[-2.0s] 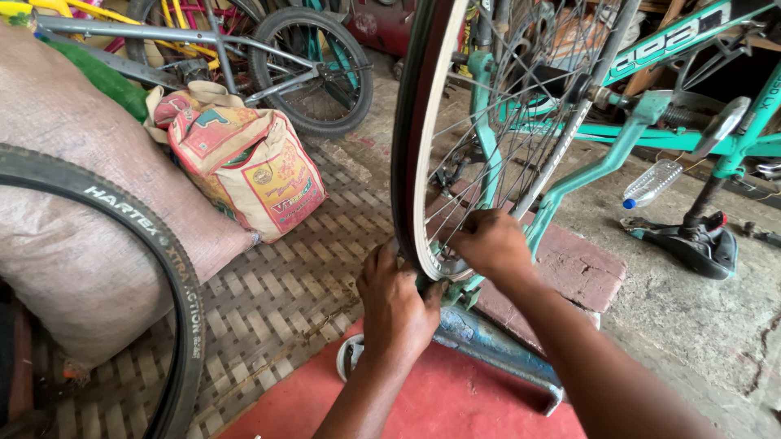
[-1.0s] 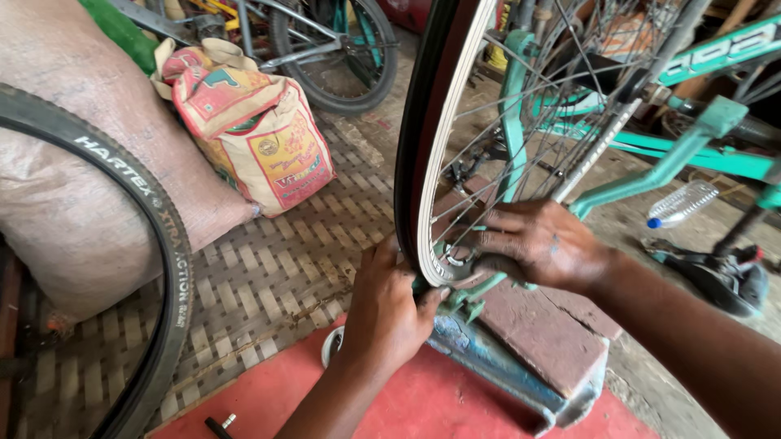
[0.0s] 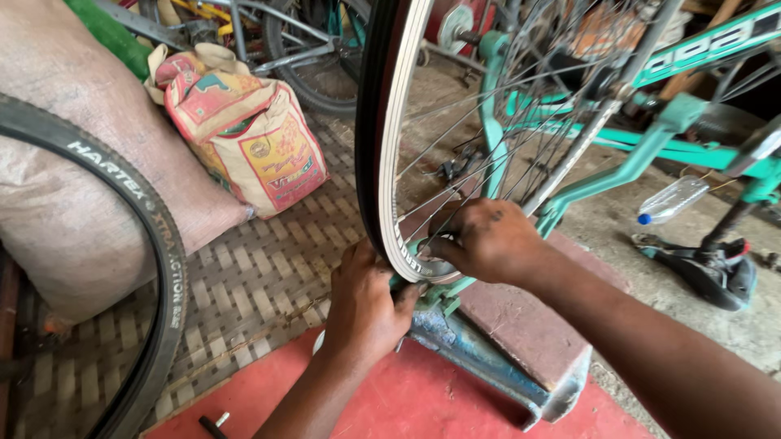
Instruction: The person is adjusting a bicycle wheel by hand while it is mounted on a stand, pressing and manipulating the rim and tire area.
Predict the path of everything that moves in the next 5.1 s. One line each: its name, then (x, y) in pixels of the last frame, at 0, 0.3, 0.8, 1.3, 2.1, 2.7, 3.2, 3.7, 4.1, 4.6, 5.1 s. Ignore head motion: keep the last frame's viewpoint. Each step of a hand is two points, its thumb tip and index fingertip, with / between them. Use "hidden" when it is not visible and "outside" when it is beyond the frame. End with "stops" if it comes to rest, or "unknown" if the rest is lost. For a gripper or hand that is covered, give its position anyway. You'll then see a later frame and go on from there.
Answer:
small metal spoke wrench: (427, 249) (462, 215) (438, 251) (435, 253) (437, 256) (444, 248) (442, 249) stops
right hand: (439, 252)/(439, 239) (466, 216)/(468, 209) (445, 257)/(429, 240) (439, 243)/(450, 252) (447, 249)/(443, 234) (455, 236)/(455, 230) (453, 236)/(449, 229) (435, 252)/(446, 236) (448, 255)/(443, 239) (454, 237)/(455, 224) (441, 241)/(455, 247)

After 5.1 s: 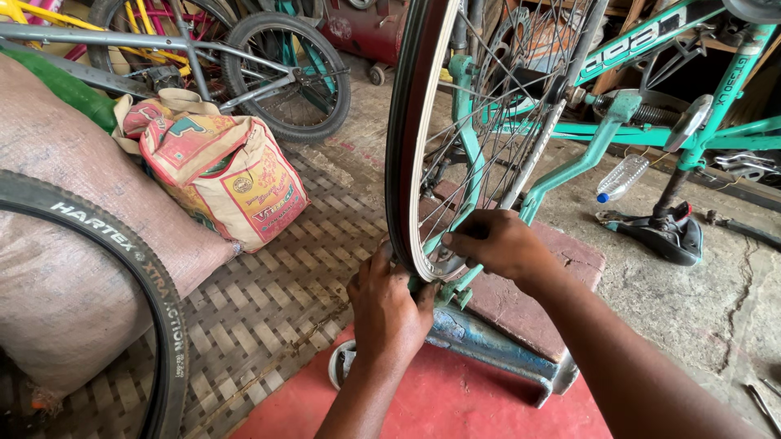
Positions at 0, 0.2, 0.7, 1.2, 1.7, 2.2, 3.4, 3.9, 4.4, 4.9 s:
spoked bicycle wheel: (483, 93) (483, 92) (484, 90) (482, 93) (484, 93) (483, 94) (487, 91) (490, 92) (501, 106) (495, 74)
right hand: (446, 242)/(458, 246) (442, 251)/(453, 249) (439, 254)/(452, 250) (451, 239)/(448, 234) (452, 238)/(447, 234) (443, 256)/(445, 240) (467, 234)/(460, 224) (445, 243)/(457, 244) (449, 263)/(457, 245) (443, 242)/(451, 239)

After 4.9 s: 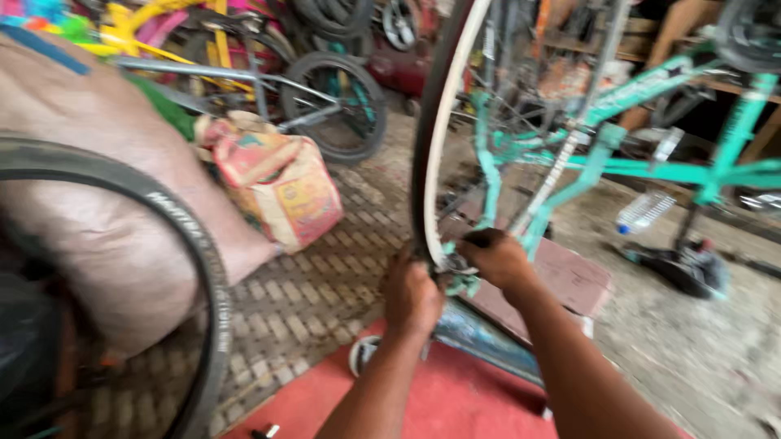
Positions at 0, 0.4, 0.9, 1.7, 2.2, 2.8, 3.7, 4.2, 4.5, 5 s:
spoked bicycle wheel: (506, 110) (514, 115) (505, 125) stops

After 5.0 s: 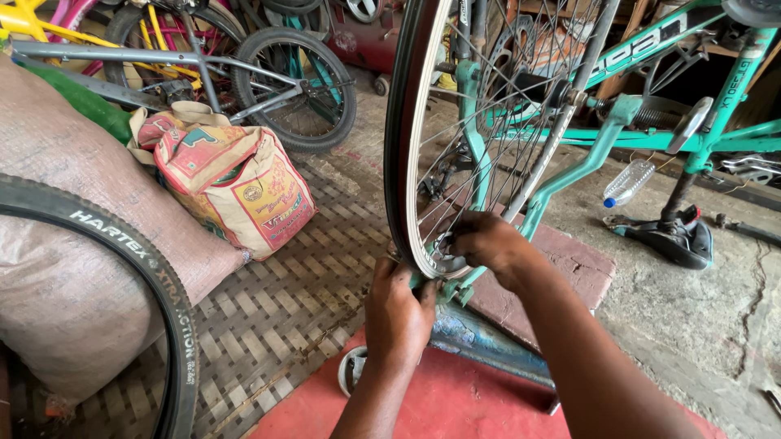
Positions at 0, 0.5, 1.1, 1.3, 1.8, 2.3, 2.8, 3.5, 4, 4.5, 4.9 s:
small metal spoke wrench: (445, 248) (448, 250) (447, 252) (444, 252) (446, 248) (448, 247) (448, 249) (471, 236) (453, 247) stops
left hand: (430, 286)/(419, 264) (429, 285)/(416, 263) (433, 285)/(417, 269) (434, 284)/(417, 269) (433, 284)/(417, 266) (431, 281)/(419, 256) (430, 283)/(419, 263) (431, 258)/(401, 247) (434, 274)/(416, 258) stops
right hand: (453, 252)/(441, 234) (462, 234)/(457, 221) (446, 240)/(449, 232) (444, 249)/(452, 231) (451, 246)/(443, 234) (450, 241)/(450, 230) (453, 244)/(457, 229) (481, 221)/(474, 214) (460, 237)/(459, 232) (449, 243)/(453, 237) (451, 247)/(441, 237)

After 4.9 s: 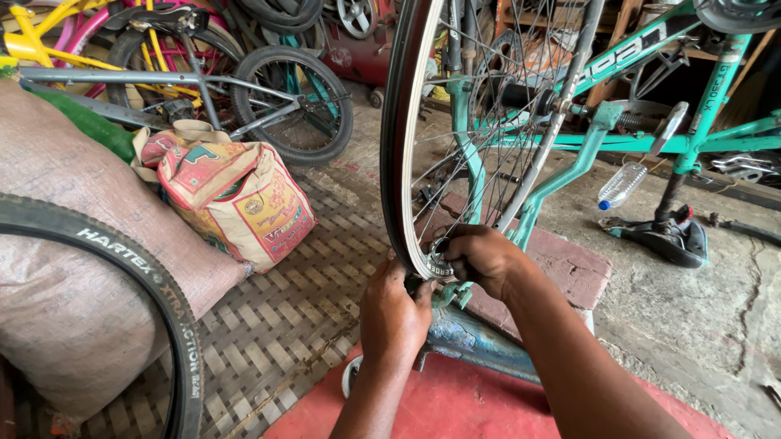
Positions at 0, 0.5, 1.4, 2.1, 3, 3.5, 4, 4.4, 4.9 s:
left hand: (429, 283)/(414, 264) (431, 283)/(416, 264) (431, 283)/(413, 267) (429, 282)/(415, 265) (432, 282)/(415, 263) (432, 282)/(417, 250) (430, 285)/(413, 266) (388, 250)/(381, 239) (414, 261)/(426, 267)
right hand: (445, 252)/(435, 244) (432, 246)/(463, 252) (432, 250)/(460, 246) (450, 249)/(448, 238) (444, 239)/(449, 240) (432, 246)/(461, 251) (454, 242)/(452, 237) (535, 255)/(562, 247) (566, 348)/(576, 333)

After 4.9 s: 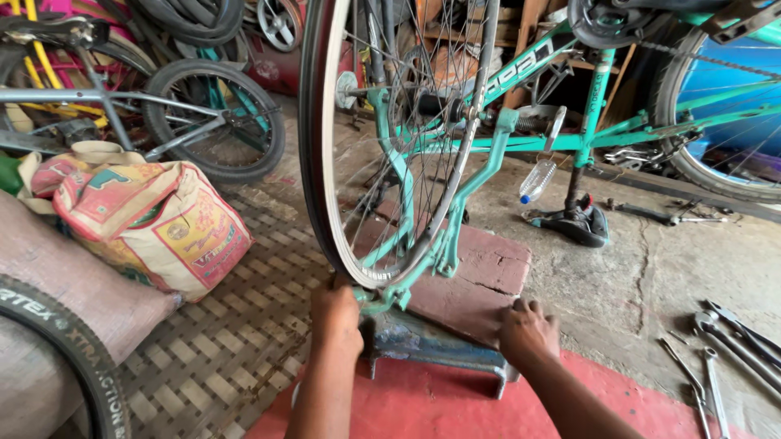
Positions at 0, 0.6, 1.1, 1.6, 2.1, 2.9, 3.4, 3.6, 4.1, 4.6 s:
spoked bicycle wheel: (400, 112) (415, 116) (449, 110) (465, 119) stops
teal truing stand with base board: (433, 256) (435, 261) (444, 261) (440, 278) stops
left hand: (346, 269)/(360, 275) (394, 298)/(403, 306) (393, 283)/(415, 309) (394, 269)/(391, 302) (399, 271)/(391, 288) (386, 270)/(384, 263) stops
right hand: (498, 332)/(506, 317) (522, 334)/(517, 297) (507, 181)/(521, 176) (492, 55)/(517, 53) (517, 312)/(518, 289) (516, 284)/(523, 263) stops

